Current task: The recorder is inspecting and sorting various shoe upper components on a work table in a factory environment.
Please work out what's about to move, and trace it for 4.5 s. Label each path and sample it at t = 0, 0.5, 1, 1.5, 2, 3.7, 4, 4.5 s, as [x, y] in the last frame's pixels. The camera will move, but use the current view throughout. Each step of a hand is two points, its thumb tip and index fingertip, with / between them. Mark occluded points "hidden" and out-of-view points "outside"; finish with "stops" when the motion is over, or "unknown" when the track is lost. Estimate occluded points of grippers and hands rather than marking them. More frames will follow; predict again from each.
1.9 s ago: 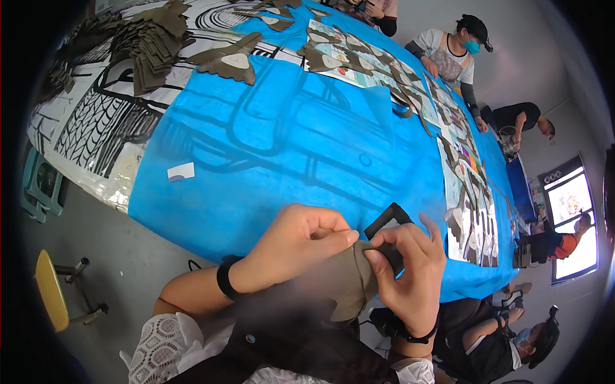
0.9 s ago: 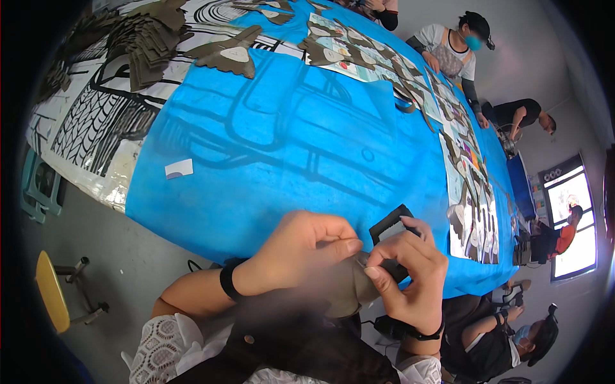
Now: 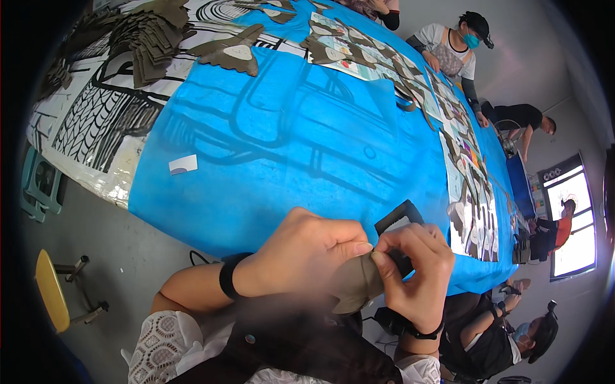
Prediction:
large olive-brown shoe upper: [357, 281] [357, 283] [354, 280] [356, 276] [358, 285] [356, 280] [351, 273] [362, 263]
left hand: [366, 248]/[359, 249] [360, 256]/[358, 244] [358, 245]/[351, 243] [363, 227]/[347, 244] [377, 242]/[358, 256] [366, 249]/[345, 266] [362, 235]/[351, 261] [365, 251]/[342, 259]
right hand: [381, 256]/[385, 250] [376, 247]/[378, 243] [371, 241]/[373, 237] [375, 240]/[372, 223] [381, 243]/[379, 228] [378, 240]/[382, 213] [376, 238]/[380, 211] [397, 237]/[412, 206]

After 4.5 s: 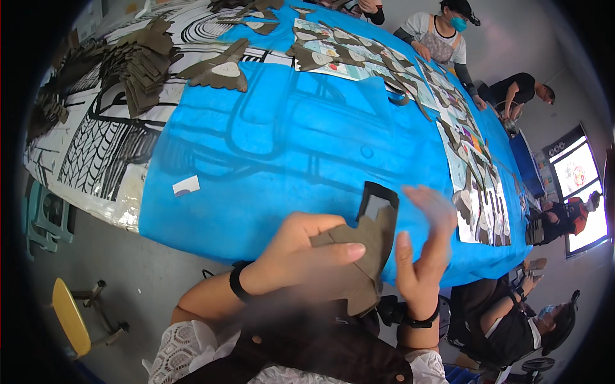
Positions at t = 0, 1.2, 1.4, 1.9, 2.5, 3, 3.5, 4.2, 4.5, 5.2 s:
large olive-brown shoe upper: [363, 264] [381, 200] [375, 202] [379, 256] [381, 245] [361, 245] [354, 245] stops
left hand: [365, 252]/[344, 262] [366, 231]/[359, 203] [376, 232]/[363, 201] [354, 218]/[361, 227] [372, 239]/[364, 206] [351, 227]/[350, 201] [348, 222]/[350, 200] [348, 218]/[349, 196] [345, 222]/[349, 199] [343, 234]/[345, 207]
right hand: [398, 234]/[408, 203] [411, 220]/[415, 218] [408, 233]/[415, 232] [370, 276]/[365, 250] [395, 234]/[379, 237] [373, 227]/[364, 241] [357, 229]/[351, 219] [371, 213]/[348, 211] [371, 219]/[348, 207] [369, 228]/[347, 214]

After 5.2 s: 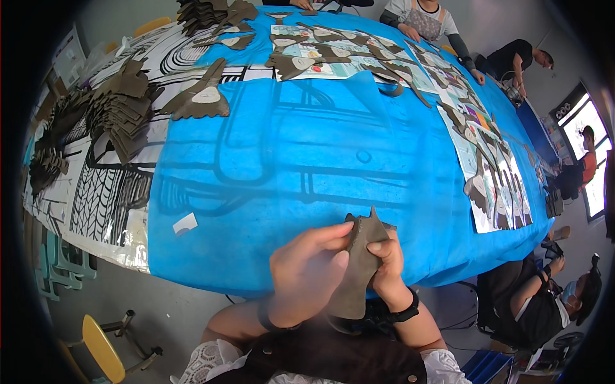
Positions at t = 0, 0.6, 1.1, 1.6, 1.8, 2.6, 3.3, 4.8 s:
large olive-brown shoe upper: [358, 266] [366, 271] [361, 252] [355, 253] [364, 252] [333, 222] [346, 231] [352, 242]
left hand: [343, 254]/[342, 225] [352, 249]/[348, 216] [337, 235]/[332, 227] [365, 275]/[362, 240] [363, 252]/[367, 217] [263, 192]/[306, 181] [327, 241]/[333, 216] [326, 273]/[323, 252]
right hand: [374, 241]/[350, 228] [390, 254]/[358, 233] [410, 272]/[368, 260] [403, 276]/[391, 272] [415, 253]/[395, 251] [394, 220]/[380, 208] [406, 220]/[393, 198] [416, 212]/[399, 185]

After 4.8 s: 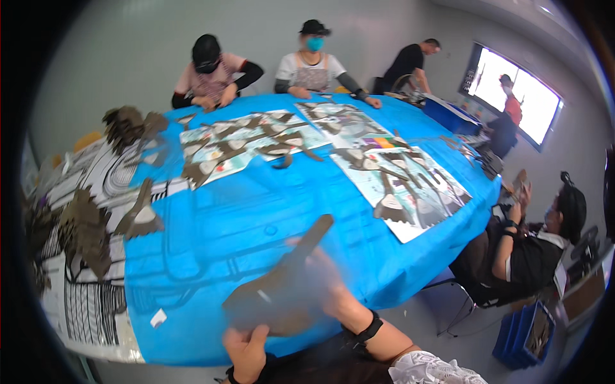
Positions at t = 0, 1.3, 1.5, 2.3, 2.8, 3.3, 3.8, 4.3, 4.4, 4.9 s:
large olive-brown shoe upper: [274, 298] [300, 289] [303, 289] [301, 282] [298, 279] [304, 283] stops
left hand: [268, 327]/[261, 312] [268, 323]/[266, 312] [266, 322]/[264, 319] [258, 309]/[253, 309] [273, 307]/[266, 302] [269, 309]/[268, 313] [272, 307]/[273, 307] [273, 312]/[272, 313] stops
right hand: [308, 258]/[295, 243] [315, 264]/[292, 269] [315, 263]/[292, 270] [322, 266]/[301, 274] [341, 266]/[317, 262] [346, 268]/[330, 261] [344, 266]/[329, 260] [344, 269]/[329, 262] [345, 270]/[330, 262] [346, 271]/[330, 267]

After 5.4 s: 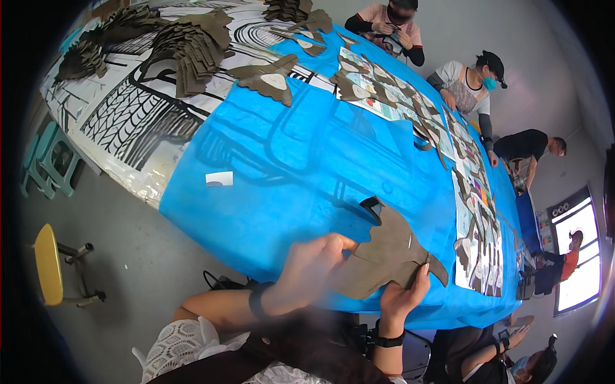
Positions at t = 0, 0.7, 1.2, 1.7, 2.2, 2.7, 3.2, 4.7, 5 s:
large olive-brown shoe upper: [387, 253] [310, 136] [213, 8] outside outside outside outside hidden hidden
small olive strap piece with white patch: [246, 73] [246, 73] [246, 73] [246, 73] [246, 74] [288, 9] [328, 42] [272, 52] [278, 51]
left hand: [335, 238]/[352, 250] [282, 155]/[286, 129] [197, 10]/[195, 13] [237, 30]/[233, 28] [243, 75]/[243, 66] [278, 8]/[279, 3] [320, 35]/[324, 31] [262, 49]/[260, 41] [265, 46]/[263, 37]
right hand: [426, 273]/[416, 257] [356, 272]/[351, 260] [350, 267]/[345, 259] [347, 267]/[341, 261] [348, 266]/[343, 261] [350, 267]/[346, 259] [349, 267]/[345, 260] [340, 267]/[339, 265] [339, 266]/[338, 266]

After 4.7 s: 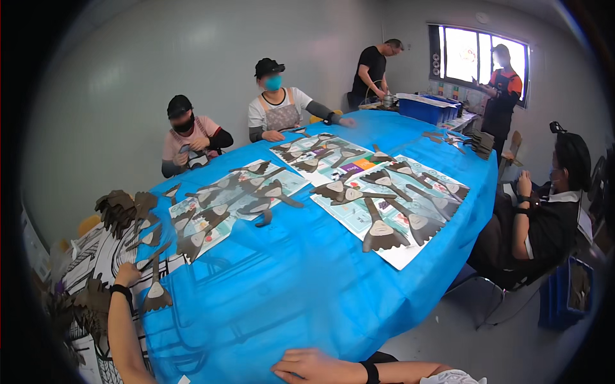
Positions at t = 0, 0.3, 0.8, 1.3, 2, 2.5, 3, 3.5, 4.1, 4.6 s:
left hand: [135, 268]/[129, 263] [134, 266]/[127, 260] [131, 262]/[124, 255] outside/[216, 383] [310, 379]/[310, 377] [312, 379]/[310, 377] [307, 378]/[303, 372] [308, 383]/[291, 361] outside/[313, 370] outside/[314, 375]
right hand: [281, 374]/[280, 372] [279, 374]/[281, 373] [279, 373]/[281, 373] [280, 374]/[281, 373] [302, 343]/[287, 327] [300, 343]/[291, 343] [297, 345]/[289, 344] outside outside outside

